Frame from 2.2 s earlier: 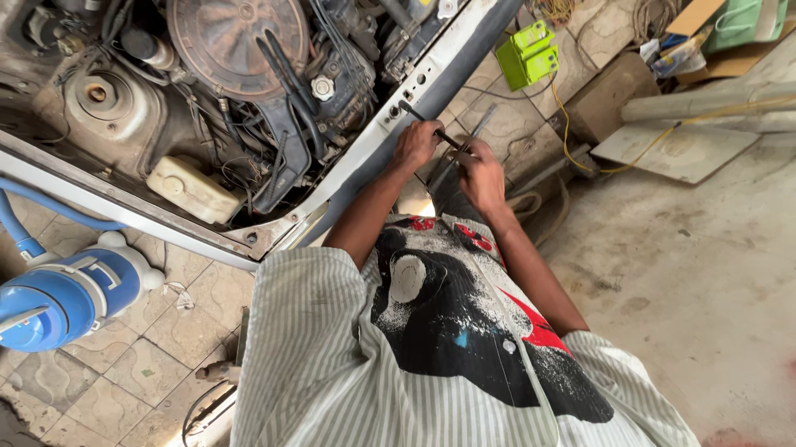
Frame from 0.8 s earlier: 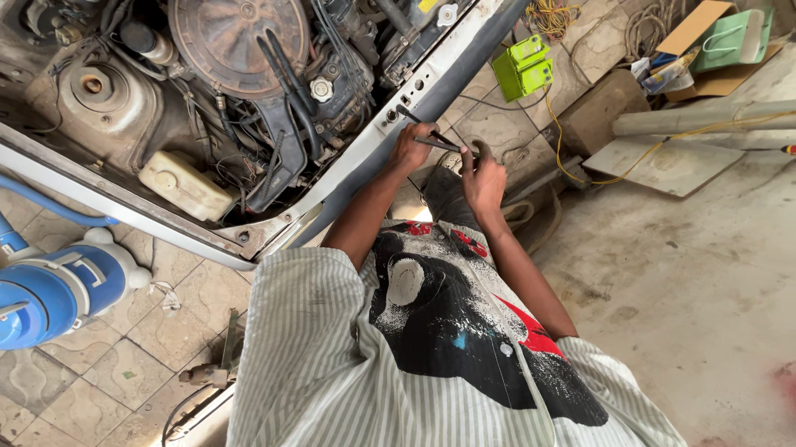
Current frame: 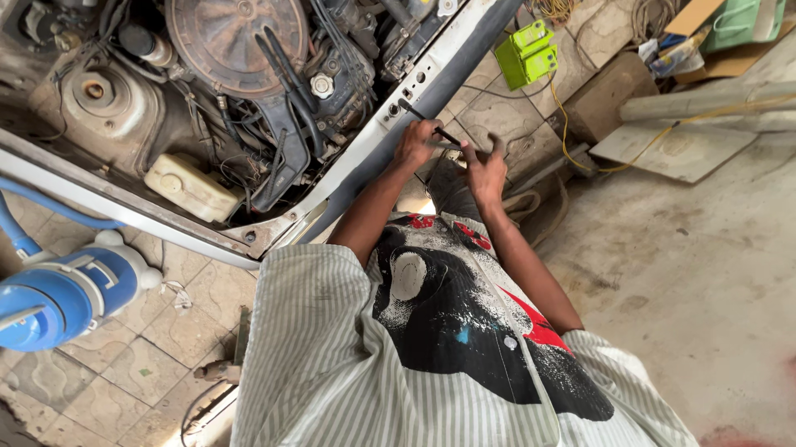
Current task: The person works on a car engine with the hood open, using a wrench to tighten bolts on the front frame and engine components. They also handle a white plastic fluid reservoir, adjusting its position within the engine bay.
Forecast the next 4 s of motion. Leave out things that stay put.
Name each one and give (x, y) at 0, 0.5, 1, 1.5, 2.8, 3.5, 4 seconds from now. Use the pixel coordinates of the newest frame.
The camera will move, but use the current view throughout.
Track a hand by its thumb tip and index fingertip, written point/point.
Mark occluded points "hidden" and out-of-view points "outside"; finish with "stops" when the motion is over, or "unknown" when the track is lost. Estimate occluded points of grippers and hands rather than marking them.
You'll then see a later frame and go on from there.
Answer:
right hand: (464, 146)/(490, 134) (474, 146)/(487, 144) (460, 158)/(457, 143) (466, 153)/(478, 125) (466, 165)/(453, 147) (457, 170)/(464, 135) (456, 166)/(443, 151)

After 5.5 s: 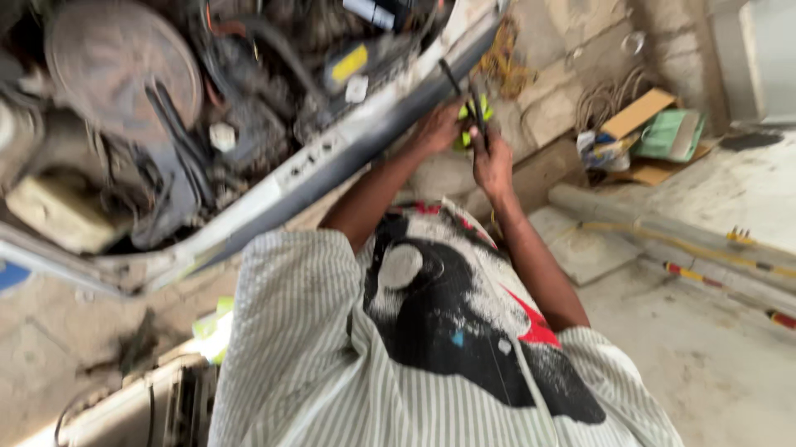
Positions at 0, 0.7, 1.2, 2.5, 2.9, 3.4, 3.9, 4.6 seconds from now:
metal T-handle socket wrench: (469, 109) (481, 73) (484, 55) (496, 34) (499, 33) (497, 45) stops
left hand: (478, 114)/(482, 88) (476, 78)/(477, 61) (487, 66)/(488, 59) (501, 34)/(501, 32) (493, 41)/(499, 36) (491, 50)/(496, 43) (489, 53)/(496, 45) (493, 52)/(493, 37)
right hand: (474, 125)/(476, 124) (486, 85)/(493, 61) (499, 61)/(503, 36) (506, 28)/outside (523, 34)/(524, 16) (517, 46)/(508, 27) (513, 45)/(512, 14) (521, 47)/(511, 22)

